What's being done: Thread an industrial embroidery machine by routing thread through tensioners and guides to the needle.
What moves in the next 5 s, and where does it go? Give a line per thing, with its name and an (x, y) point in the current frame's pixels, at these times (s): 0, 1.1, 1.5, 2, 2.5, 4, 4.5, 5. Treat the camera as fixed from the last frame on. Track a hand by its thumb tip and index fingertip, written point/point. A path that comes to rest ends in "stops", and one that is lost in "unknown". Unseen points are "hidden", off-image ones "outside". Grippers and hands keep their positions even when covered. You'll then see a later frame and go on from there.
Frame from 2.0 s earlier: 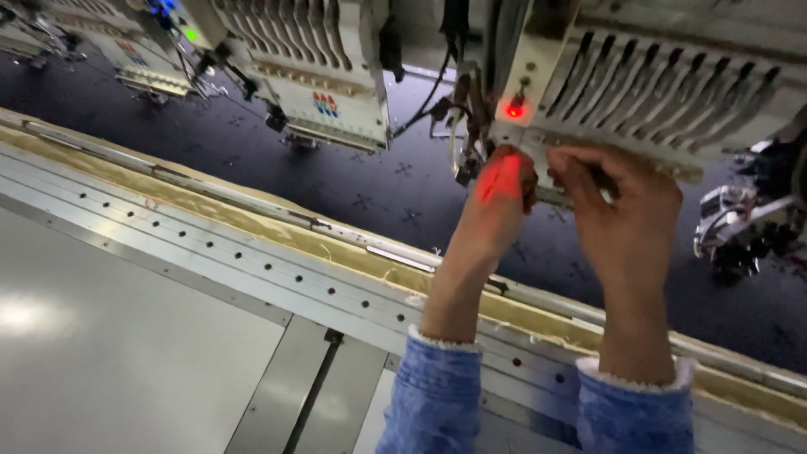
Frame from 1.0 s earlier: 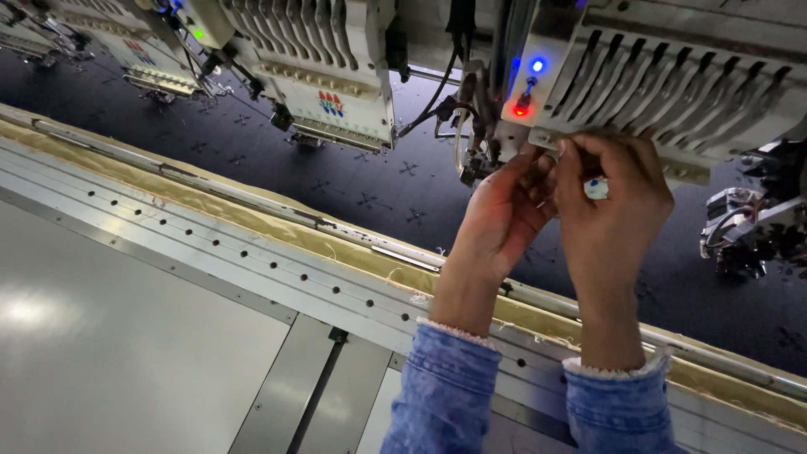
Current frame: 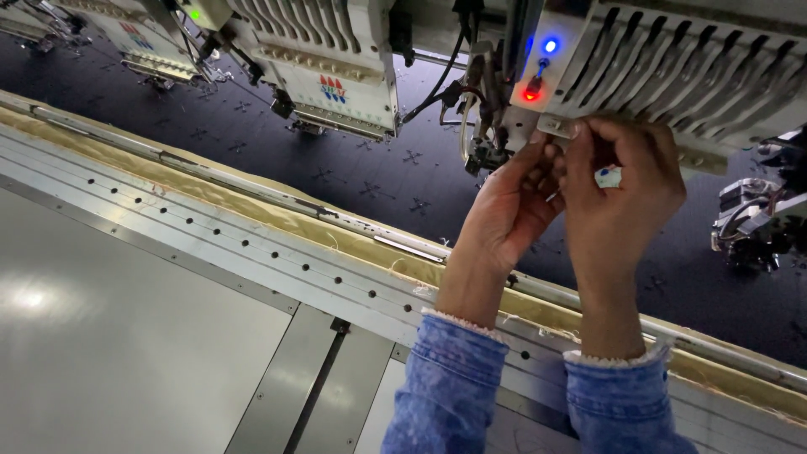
thin dark embroidery thread: (562, 136) (556, 135) (548, 133) (517, 173) (538, 162) (537, 177) (540, 143) (548, 132)
left hand: (539, 140)/(547, 149) (543, 140)/(545, 147) (537, 140)/(550, 144) (511, 174)/(512, 179) (533, 168)/(535, 156) (530, 189)/(544, 177) (522, 158)/(534, 163) (519, 134)/(540, 143)
right hand: (582, 125)/(584, 127) (573, 125)/(578, 125) (562, 127)/(567, 119) (548, 202)/(537, 187) (546, 268)/(533, 251) (534, 218)/(504, 169) (558, 144)/(554, 137) (569, 123)/(566, 121)

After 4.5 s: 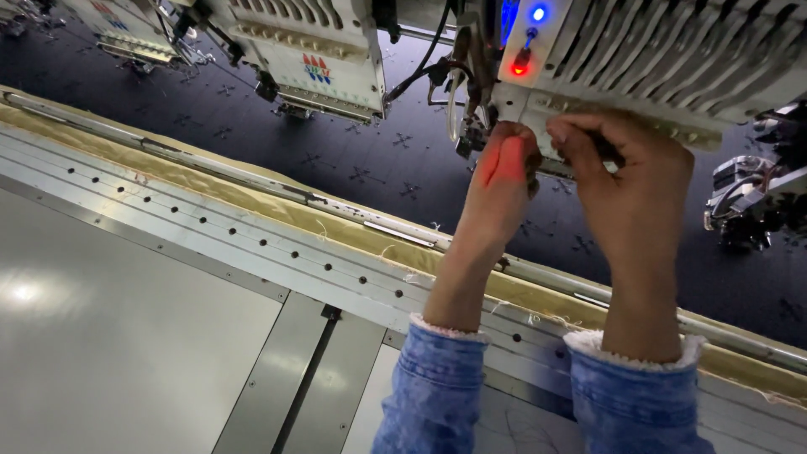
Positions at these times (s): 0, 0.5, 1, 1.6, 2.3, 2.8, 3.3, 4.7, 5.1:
thin dark embroidery thread: (540, 129) (548, 117) (554, 119) (550, 116) (522, 177) (530, 160) (527, 159) (521, 157) (502, 188)
left hand: (522, 145)/(533, 149) (518, 120)/(540, 129) (532, 122)/(542, 128) (536, 125)/(540, 139) (508, 185)/(509, 196) (509, 168)/(507, 182) (519, 163)/(520, 176) (515, 161)/(515, 171) (501, 189)/(493, 198)
right hand: (559, 129)/(554, 122) (570, 107)/(567, 105) (575, 106)/(577, 102) (563, 112)/(564, 104) (536, 180)/(533, 174) (556, 152)/(550, 150) (538, 154)/(541, 149) (529, 158)/(531, 144) (517, 207)/(503, 182)

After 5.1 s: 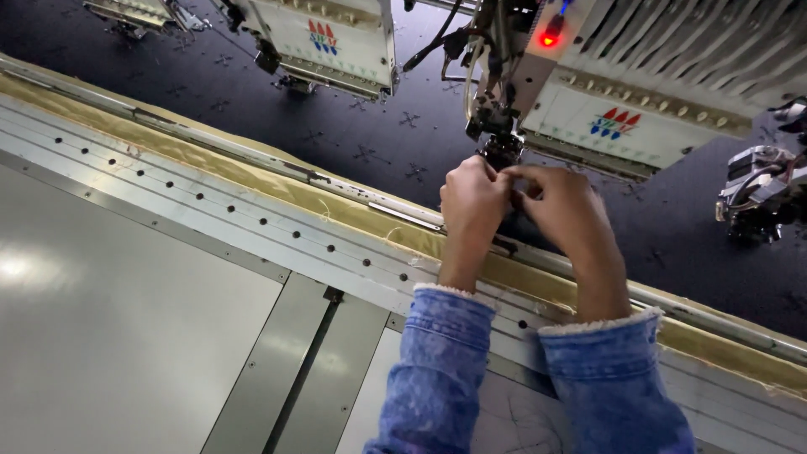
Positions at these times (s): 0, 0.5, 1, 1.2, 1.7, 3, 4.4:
thin dark embroidery thread: (507, 173) (513, 167) (525, 156) (523, 157) (523, 159) (528, 157) (530, 156)
left hand: (506, 174)/(496, 183) (508, 164)/(504, 163) (506, 154)/(504, 147) (508, 155)/(505, 148) (510, 161)/(508, 153) stops
right hand: (523, 193)/(509, 166) (522, 170)/(516, 164) (535, 158)/(536, 159) (531, 157)/(533, 159) (531, 155)/(527, 160) (532, 157)/(528, 160) (533, 157)/(533, 157)

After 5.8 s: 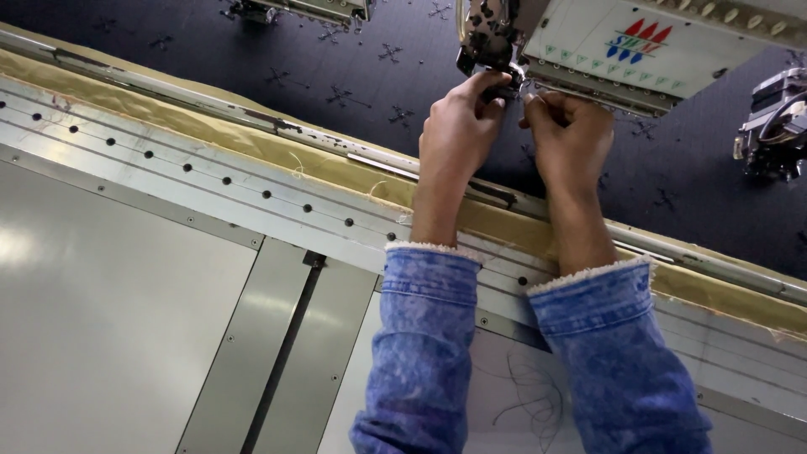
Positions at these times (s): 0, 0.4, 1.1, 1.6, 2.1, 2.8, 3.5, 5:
thin dark embroidery thread: (523, 96) (524, 96) (525, 96) (524, 95) (524, 95) (524, 95) (512, 131) (514, 141)
left hand: (499, 102)/(508, 77) (499, 107)/(513, 72) (496, 117)/(513, 75) (507, 121)/(517, 74) (514, 120)/(515, 75) (514, 122)/(513, 76) (511, 102)/(505, 109) (505, 205)/(514, 203)
right hand: (527, 97)/(521, 106) (528, 98)/(521, 106) (527, 97)/(520, 102) (527, 98)/(523, 106) (528, 97)/(523, 107) (529, 99)/(524, 117) (516, 135)/(519, 146) (529, 138)/(518, 126)

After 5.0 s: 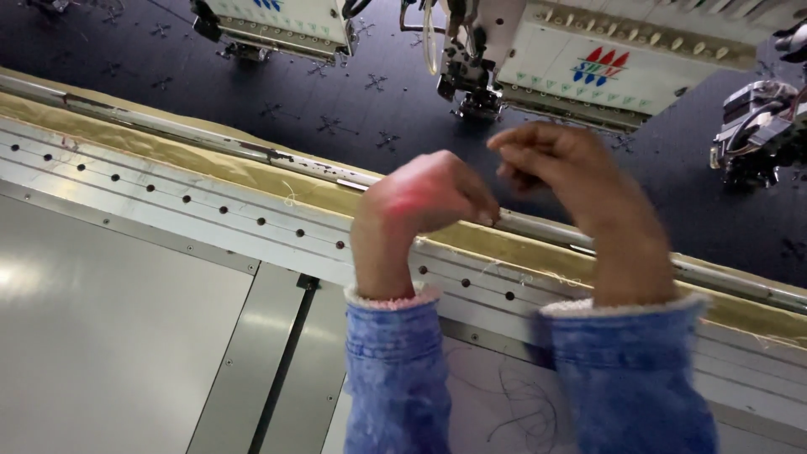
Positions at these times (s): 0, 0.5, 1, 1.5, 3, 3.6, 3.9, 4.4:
thin dark embroidery thread: (494, 158) (497, 184) (492, 132) (492, 129) (494, 145) (503, 164) (488, 143) (473, 146)
left hand: (489, 219)/(499, 216) (485, 184)/(498, 190) (490, 132)/(486, 129) (482, 119)/(477, 126) (477, 166)/(488, 161) (487, 162)/(506, 170) (480, 139)/(486, 146) (476, 147)/(482, 145)
right hand: (508, 155)/(498, 143) (493, 227)/(498, 88) (504, 143)/(489, 140) (504, 133)/(494, 126) (522, 126)/(512, 130) (516, 200)/(510, 207) (480, 308)/(472, 314) (464, 169)/(461, 150)

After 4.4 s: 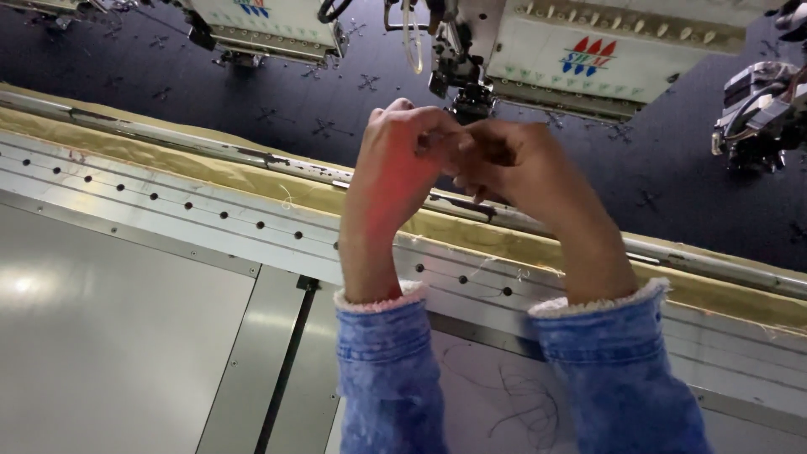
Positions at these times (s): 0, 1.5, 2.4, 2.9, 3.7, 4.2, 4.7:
thin dark embroidery thread: (462, 141) (497, 115) (496, 111) (495, 108) (493, 115) (496, 140) (483, 156)
left hand: (463, 142)/(470, 140) (473, 116)/(467, 113) (469, 123)/(469, 119) (472, 122)/(477, 117) (485, 112)/(489, 101) (496, 132)/(511, 120) (470, 157)/(484, 171)
right hand: (453, 165)/(451, 145) (512, 114)/(504, 118) (502, 114)/(499, 112) (506, 108)/(501, 109) (495, 118)/(503, 114) (458, 192)/(462, 185) (464, 180)/(458, 185)

